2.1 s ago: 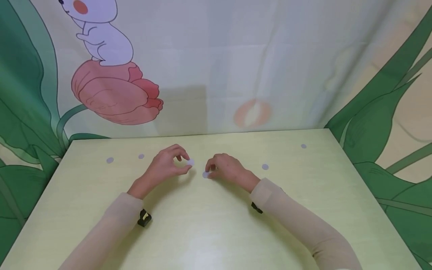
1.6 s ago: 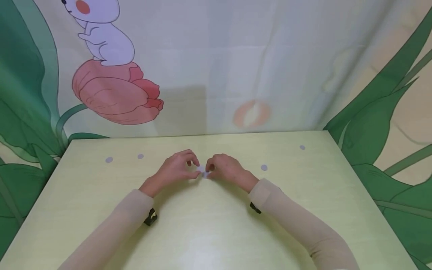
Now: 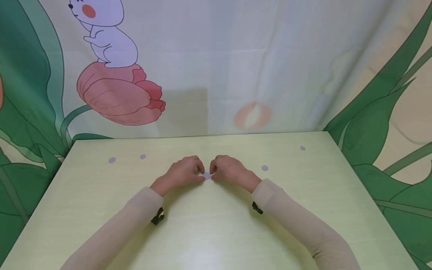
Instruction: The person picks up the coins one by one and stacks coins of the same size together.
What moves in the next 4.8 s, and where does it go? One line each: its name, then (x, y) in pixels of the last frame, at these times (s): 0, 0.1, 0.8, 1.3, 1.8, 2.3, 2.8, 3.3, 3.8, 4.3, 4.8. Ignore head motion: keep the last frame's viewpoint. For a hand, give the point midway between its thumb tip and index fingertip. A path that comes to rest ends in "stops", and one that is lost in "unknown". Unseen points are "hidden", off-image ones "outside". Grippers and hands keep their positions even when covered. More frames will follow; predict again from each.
right hand: (208, 172) (208, 172) (216, 165) (228, 163) (239, 163) (253, 163) stops

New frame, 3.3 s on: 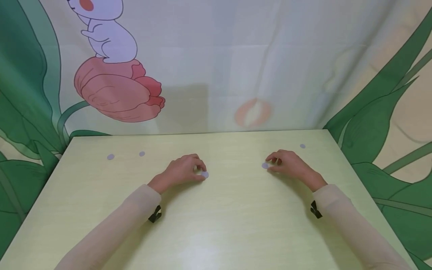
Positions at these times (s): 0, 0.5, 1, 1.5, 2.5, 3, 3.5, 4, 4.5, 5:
medium silver coin: (265, 166) (265, 166) (265, 165) (264, 165) (264, 165) (266, 163) (267, 161) (266, 159) (262, 159) (258, 157)
right hand: (258, 162) (256, 163) (256, 163) (255, 163) (254, 164) (256, 161) (258, 160) (256, 158) (253, 158) (249, 157)

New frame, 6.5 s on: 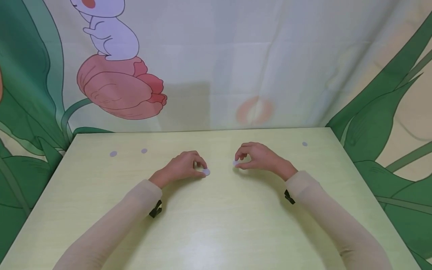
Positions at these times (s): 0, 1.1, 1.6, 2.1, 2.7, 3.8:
medium silver coin: (236, 163) (224, 169) stops
left hand: (203, 169) (203, 169) (203, 169) (203, 169) (203, 168) (190, 164)
right hand: (230, 161) (220, 166) stops

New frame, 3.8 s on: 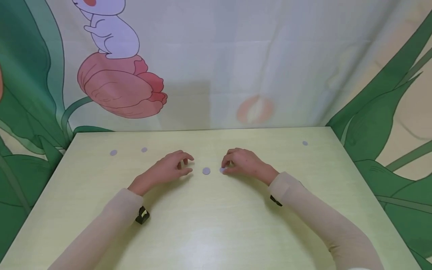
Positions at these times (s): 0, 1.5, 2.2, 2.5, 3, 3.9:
left hand: (190, 163) (142, 158) (119, 150) (118, 151) (120, 150) (121, 150)

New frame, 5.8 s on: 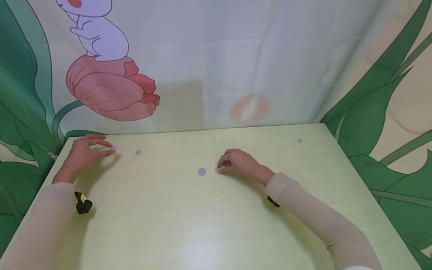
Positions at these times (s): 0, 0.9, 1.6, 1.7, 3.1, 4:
medium silver coin: (113, 149) (125, 146) (130, 146) (130, 146) (141, 147) (148, 148)
left hand: (121, 146) (131, 145) (136, 145) (136, 145) (145, 147) (152, 147)

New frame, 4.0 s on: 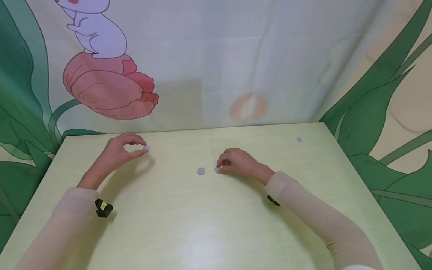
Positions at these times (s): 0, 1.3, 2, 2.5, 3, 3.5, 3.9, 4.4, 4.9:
medium silver coin: (147, 148) (167, 148) (184, 152) (195, 155) (201, 156) (205, 159) (207, 161) (212, 162) (215, 167)
left hand: (150, 146) (168, 148) (184, 151) (193, 154) (198, 155) (202, 157) (203, 159) (207, 161) (208, 163)

